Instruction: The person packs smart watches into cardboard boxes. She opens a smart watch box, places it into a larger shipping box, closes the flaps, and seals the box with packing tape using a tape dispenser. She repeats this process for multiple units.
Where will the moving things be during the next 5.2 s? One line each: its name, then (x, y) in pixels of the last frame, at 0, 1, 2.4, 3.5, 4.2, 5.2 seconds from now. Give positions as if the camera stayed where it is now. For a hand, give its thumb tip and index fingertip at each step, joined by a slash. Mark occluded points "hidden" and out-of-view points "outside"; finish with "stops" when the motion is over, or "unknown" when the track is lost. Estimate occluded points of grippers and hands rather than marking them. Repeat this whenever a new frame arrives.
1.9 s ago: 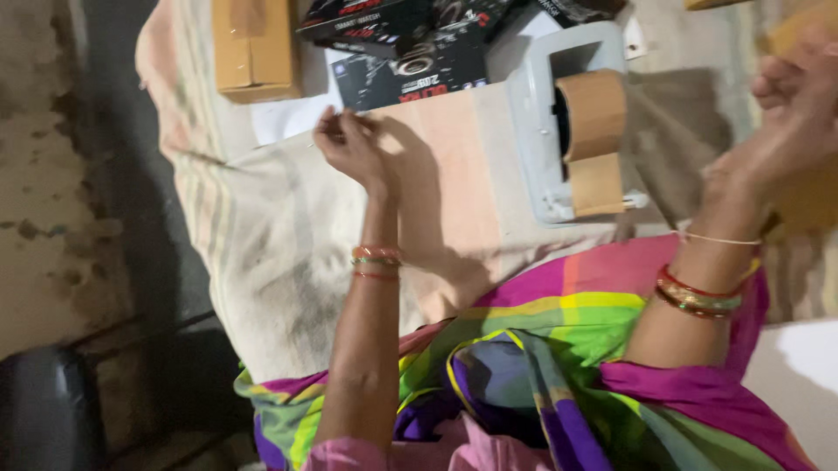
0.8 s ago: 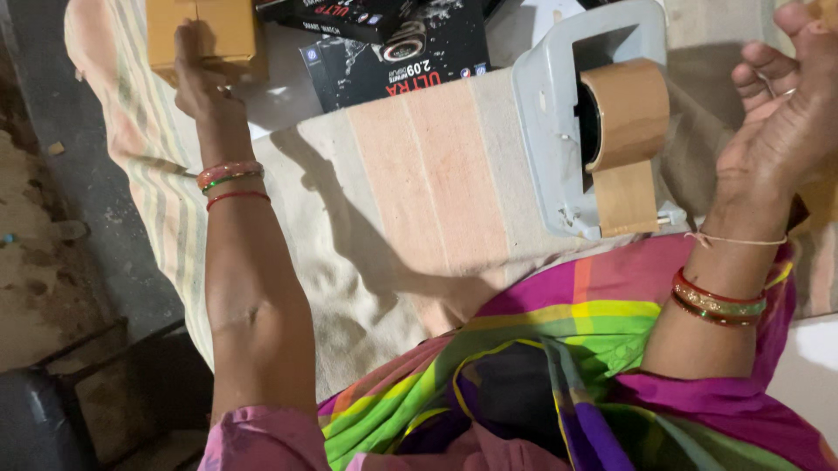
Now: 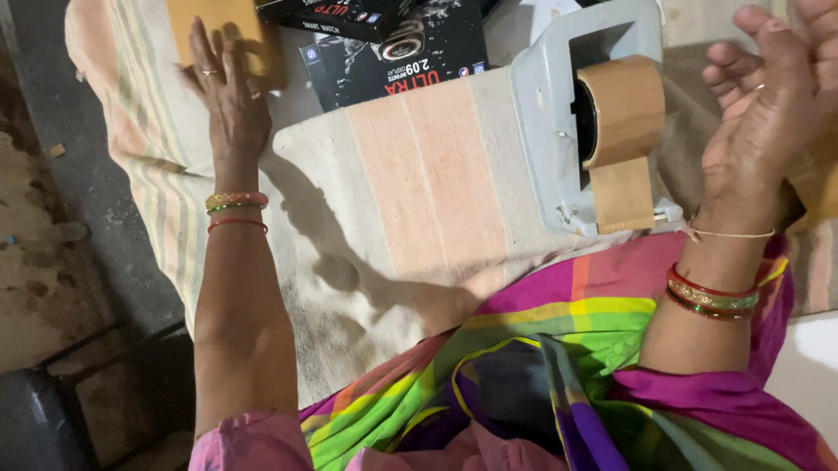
taped brown cardboard box: (228, 39) (223, 61) stops
black smart watch box lid: (334, 12) (334, 12) (334, 12) (380, 115) (397, 144) (399, 162)
left hand: (242, 92)/(235, 44) (382, 84)/(376, 71) (437, 95)/(427, 87) (381, 158)/(392, 173) (409, 155)/(392, 116) (402, 155)/(396, 117)
right hand: (770, 38)/(798, 10) (725, 28)/(741, 6) outside (453, 139)/(466, 93) (417, 180)/(419, 109) (422, 179)/(417, 111)

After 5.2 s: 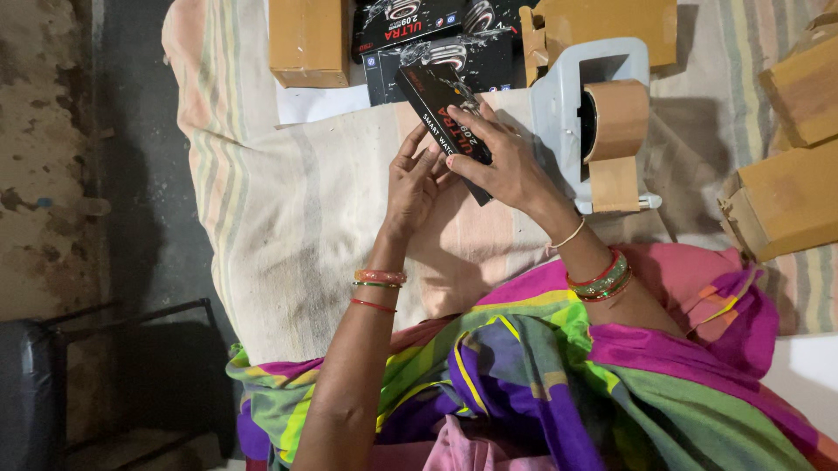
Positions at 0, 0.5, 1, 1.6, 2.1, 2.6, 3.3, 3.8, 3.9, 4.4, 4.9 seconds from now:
black smart watch box lid: (448, 124) (461, 114) (497, 87) (503, 99) (465, 114) (467, 149) stops
white smart watch box tray: hidden (445, 150) (452, 142) (421, 143) (399, 141) (418, 146) (402, 157) (452, 114) (456, 119) (453, 124) (438, 142)
square smart watch body: hidden (424, 97) (419, 99) (391, 101) (360, 107) (398, 99) (403, 113) (407, 122) (406, 123) (412, 125) (397, 133)
black ribbed watch strap: hidden hidden (472, 137) (447, 140) (423, 133) (454, 142) (457, 166) (459, 182) (457, 182) (455, 186) (446, 187)
white paper leaflet: hidden (454, 168) (446, 169) (404, 177) (377, 181) (387, 189) (423, 231) stops
left hand: (435, 146)/(432, 118) (421, 152)/(427, 123) (426, 150)/(416, 124) (398, 156)/(393, 131) (382, 161)/(376, 131) (405, 150)/(411, 115) (415, 151)/(416, 132) (409, 142)/(389, 119) (411, 142)/(389, 122) (404, 140)/(394, 129) (390, 146)/(380, 141)
right hand: (452, 163)/(455, 107) (463, 150)/(467, 95) (511, 139)/(527, 68) (536, 137)/(528, 64) (472, 204)/(458, 121) (475, 164)/(477, 124) (473, 169)/(451, 146) (524, 111)/(508, 79) (536, 107)/(523, 72) (537, 114)/(512, 81) (517, 144)/(504, 96)

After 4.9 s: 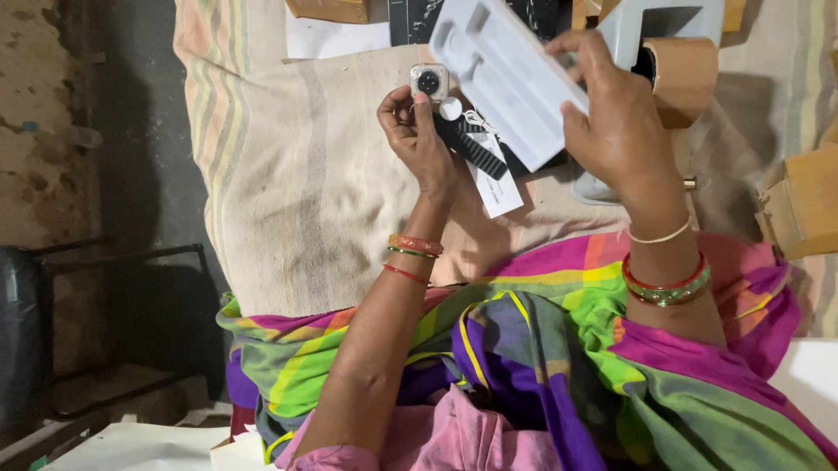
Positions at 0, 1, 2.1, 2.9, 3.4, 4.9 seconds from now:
square smart watch body: (428, 82) (439, 87) (467, 100) (510, 62) (517, 58) (474, 24)
black ribbed watch strap: (474, 149) (467, 163) (470, 170) stops
left hand: (420, 96)/(408, 91) (425, 99)/(416, 90) (449, 102)/(437, 85) (456, 122)/(446, 85) stops
right hand: (568, 104)/(565, 44) (481, 146)/(492, 135) (470, 117)/(484, 78) (498, 96)/(534, 24) (502, 90)/(535, 24) (479, 45)/(482, 15)

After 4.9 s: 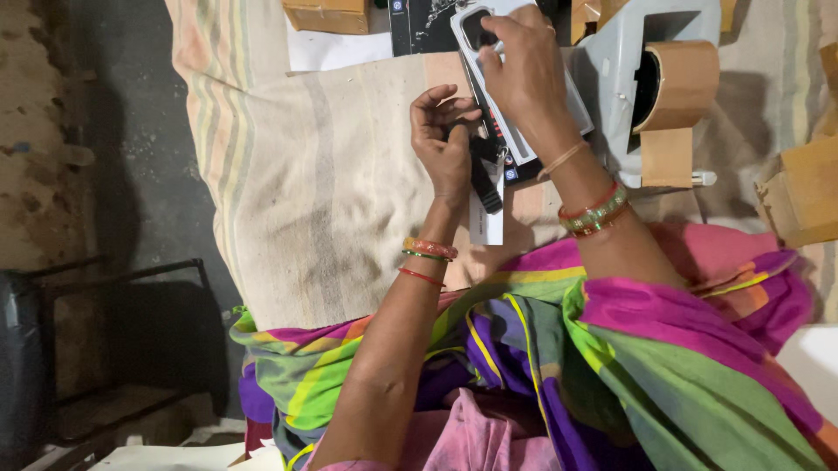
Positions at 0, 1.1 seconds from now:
black ribbed watch strap: (482, 175) (465, 126)
right hand: (483, 49)/(487, 20) (471, 147)/(488, 137)

